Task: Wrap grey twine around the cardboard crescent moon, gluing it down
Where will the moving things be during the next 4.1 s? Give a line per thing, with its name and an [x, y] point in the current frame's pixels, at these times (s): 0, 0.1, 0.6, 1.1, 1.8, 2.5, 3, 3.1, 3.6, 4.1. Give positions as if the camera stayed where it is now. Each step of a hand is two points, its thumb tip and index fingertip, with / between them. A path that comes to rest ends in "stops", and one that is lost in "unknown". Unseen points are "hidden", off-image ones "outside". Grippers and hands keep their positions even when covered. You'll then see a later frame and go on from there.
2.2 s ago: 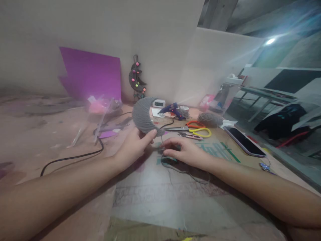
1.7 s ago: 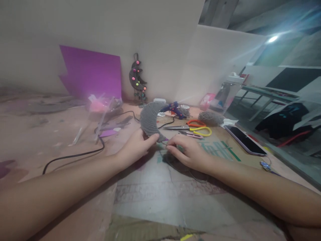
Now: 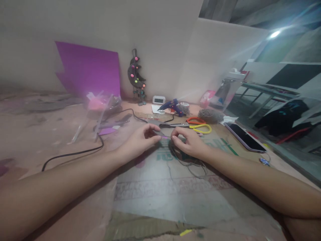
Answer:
twine-wrapped cardboard crescent moon: [153, 131] [153, 124] [156, 117] [158, 119] [154, 122] [165, 126] [165, 152] [163, 152] [161, 165] [160, 167]
grey twine strand: [187, 164] [187, 164] [188, 164] [188, 164] [193, 170] [184, 159] [183, 169] [180, 169] [179, 180] [178, 182]
left hand: [162, 137]/[159, 132] [162, 135]/[159, 130] [162, 139]/[161, 135] [163, 138]/[164, 136] [155, 128]/[162, 129] [154, 126]/[156, 126] [160, 131]/[164, 135] [161, 133]/[164, 134] [158, 136]/[159, 134] [157, 137]/[157, 137]
right hand: [173, 138]/[174, 141] [173, 138]/[174, 141] [175, 134]/[175, 137] [171, 136]/[172, 139] [169, 145]/[170, 142] [181, 128]/[183, 131] [181, 120]/[185, 128] [176, 124]/[177, 131] [168, 132]/[172, 135] [167, 134]/[170, 136]

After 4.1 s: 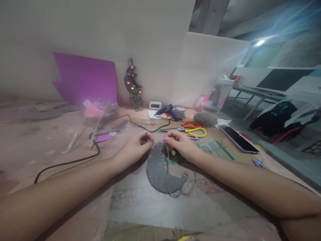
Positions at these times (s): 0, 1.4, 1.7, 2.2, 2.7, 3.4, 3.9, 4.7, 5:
twine-wrapped cardboard crescent moon: [157, 173] [156, 175] [156, 175] [156, 175] [158, 165] [158, 139] [154, 133] stops
grey twine strand: [175, 187] [174, 189] [174, 189] [174, 190] [176, 184] [177, 165] [178, 165] [173, 160] [173, 164]
left hand: [153, 142]/[153, 142] [151, 136]/[153, 135] [151, 135]/[155, 133] [155, 137]/[155, 140] [161, 144]/[158, 149] [151, 148]/[157, 151] [148, 148]/[155, 150] [153, 152]/[162, 155] [153, 155]/[168, 152]
right hand: [162, 139]/[166, 141] [161, 140]/[165, 142] [161, 141]/[165, 142] [162, 141]/[165, 142] [167, 132]/[170, 136] [170, 130]/[171, 129] [169, 131]/[166, 136] [164, 141]/[159, 141] [166, 139]/[162, 144]

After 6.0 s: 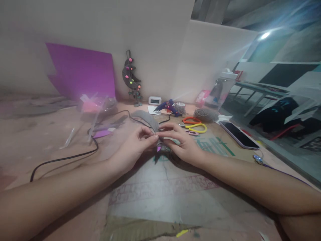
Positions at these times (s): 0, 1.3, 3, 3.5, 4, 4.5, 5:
twine-wrapped cardboard crescent moon: [150, 122] hidden [141, 120] [138, 120] stops
grey twine strand: hidden [150, 155] [174, 159] stops
blue hot glue gun: [167, 106] [167, 106] [172, 100] [186, 135] [178, 149] stops
right hand: [165, 140]/[155, 137] [159, 163]/[158, 162] [172, 106]/[173, 111] [179, 140]/[180, 143] [172, 157]/[176, 153] [172, 152]/[181, 153] [173, 151]/[181, 153]

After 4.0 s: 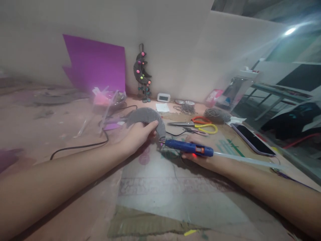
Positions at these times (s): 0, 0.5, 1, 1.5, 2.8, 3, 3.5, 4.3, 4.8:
blue hot glue gun: [190, 148] [191, 146] [190, 146] [190, 145] [203, 118] [196, 110] [173, 103] stops
right hand: [181, 155]/[186, 152] [182, 150]/[190, 152] [182, 149]/[190, 152] [182, 150]/[190, 151] [196, 124]/[194, 126] [191, 115]/[192, 110] [175, 108]/[176, 105] [174, 135]/[171, 122] [173, 141]/[171, 141]

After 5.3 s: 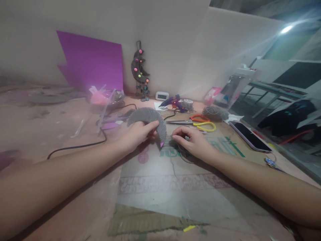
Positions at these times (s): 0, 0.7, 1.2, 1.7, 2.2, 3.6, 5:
twine-wrapped cardboard crescent moon: [149, 115] [150, 116] [157, 119] [153, 117] stops
grey twine strand: [181, 153] [181, 152] [182, 155] [174, 146] [176, 149] [173, 144] [173, 144]
left hand: [159, 122]/[155, 136] [160, 122]/[156, 136] [170, 136]/[161, 147] [165, 130]/[159, 140] [166, 134]/[159, 144] [167, 131]/[159, 143] [167, 130]/[159, 143]

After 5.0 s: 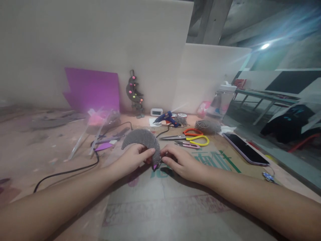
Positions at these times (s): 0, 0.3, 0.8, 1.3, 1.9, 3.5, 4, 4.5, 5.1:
grey twine strand: [162, 163] [163, 162] [163, 162] [164, 164] [163, 165] [163, 154] [163, 154] [163, 154] hidden
small pink thread snips: [188, 145] [188, 145] [188, 145] [188, 145] [188, 145] [164, 166] [164, 165] [165, 164] [166, 161]
right hand: [163, 159]/[160, 158] [163, 157]/[160, 157] [162, 157]/[159, 158] [163, 155]/[161, 161] [161, 162]/[163, 158] [168, 165]/[162, 161] [168, 163]/[164, 161] [168, 162]/[163, 160] [171, 161]/[164, 158]

